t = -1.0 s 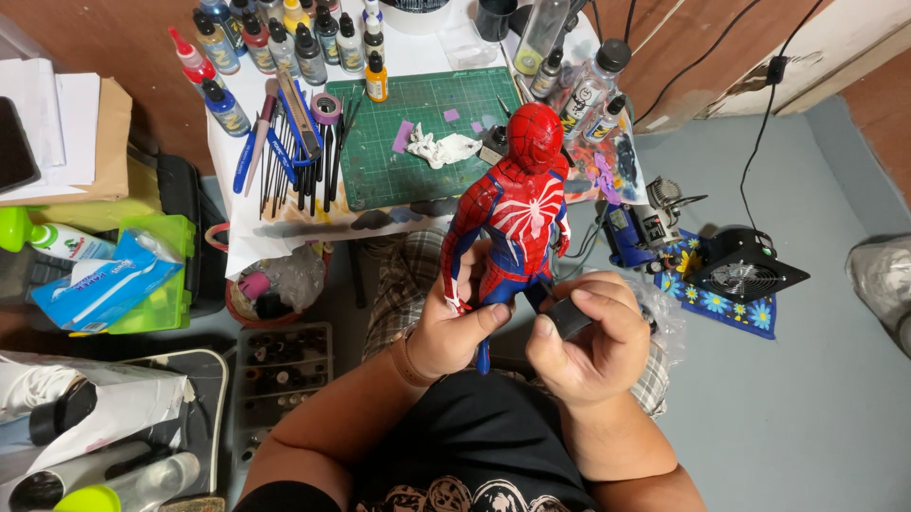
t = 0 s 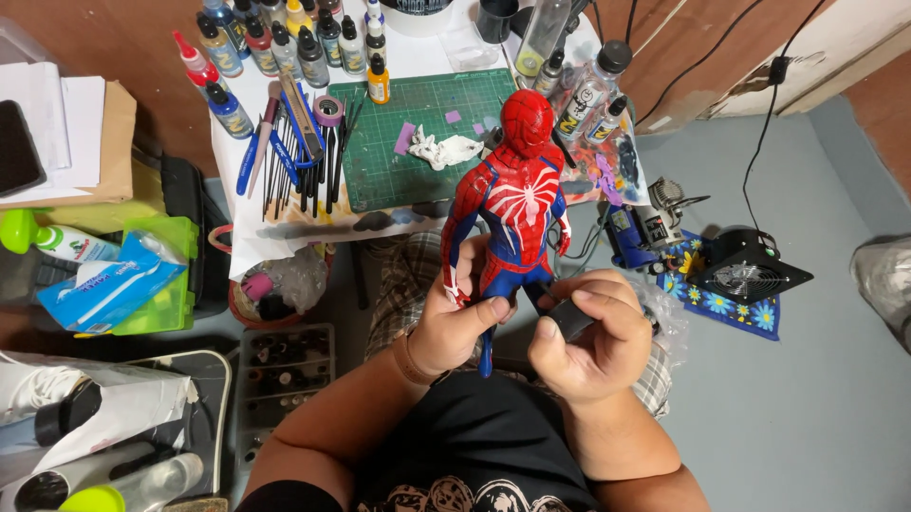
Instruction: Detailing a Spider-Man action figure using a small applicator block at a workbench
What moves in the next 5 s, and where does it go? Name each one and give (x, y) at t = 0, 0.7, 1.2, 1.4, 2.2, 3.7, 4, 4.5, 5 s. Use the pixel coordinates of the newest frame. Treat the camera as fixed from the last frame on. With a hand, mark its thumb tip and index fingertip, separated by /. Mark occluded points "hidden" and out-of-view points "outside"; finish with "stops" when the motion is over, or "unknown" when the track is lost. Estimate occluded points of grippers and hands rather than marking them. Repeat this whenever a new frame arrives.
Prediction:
Spider-Man action figure: (512, 230) (514, 233) (517, 238) (517, 238) (515, 240) (514, 236) (473, 201) (467, 197) (469, 185)
black square applicator cap with brush: (569, 317) (565, 313) (565, 312) (565, 311) (571, 308) (570, 304) (616, 277) (627, 277) (632, 276)
left hand: (509, 301)/(501, 240) (512, 300)/(503, 237) (515, 304)/(501, 235) (513, 305)/(498, 236) (511, 306)/(498, 235) (509, 301)/(498, 234) (475, 263)/(464, 209) (461, 247)/(462, 199) (460, 239)/(458, 192)
right hand: (535, 318)/(573, 300) (533, 313)/(572, 294) (532, 313)/(572, 292) (533, 312)/(572, 292) (540, 308)/(581, 290) (542, 303)/(581, 283) (593, 285)/(631, 267) (608, 280)/(645, 269) (610, 279)/(648, 265)

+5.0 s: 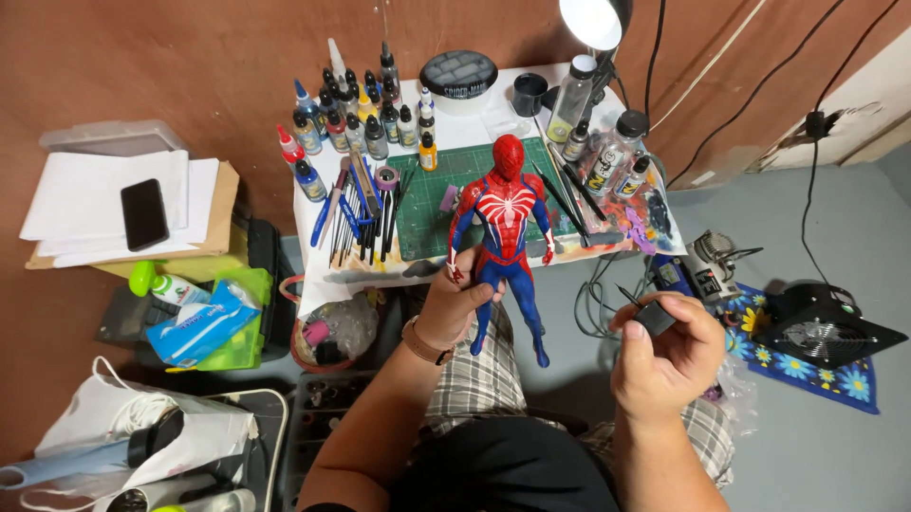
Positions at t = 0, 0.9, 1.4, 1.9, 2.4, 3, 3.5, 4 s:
Spider-Man action figure: (504, 239) (425, 91) (429, 69) (434, 78) (436, 94) (512, 222) (531, 290) (543, 284)
black square applicator cap with brush: (653, 317) (631, 361) stops
left hand: (496, 286)/(495, 246) (428, 144)/(420, 105) (433, 116)/(426, 77) (434, 125)/(429, 87) (433, 136)/(425, 97) (485, 265)/(493, 235) (495, 322)/(506, 273) (502, 314)/(515, 272)
right hand: (632, 321)/(669, 308) (627, 361)/(631, 355) (634, 363)/(635, 358) stops

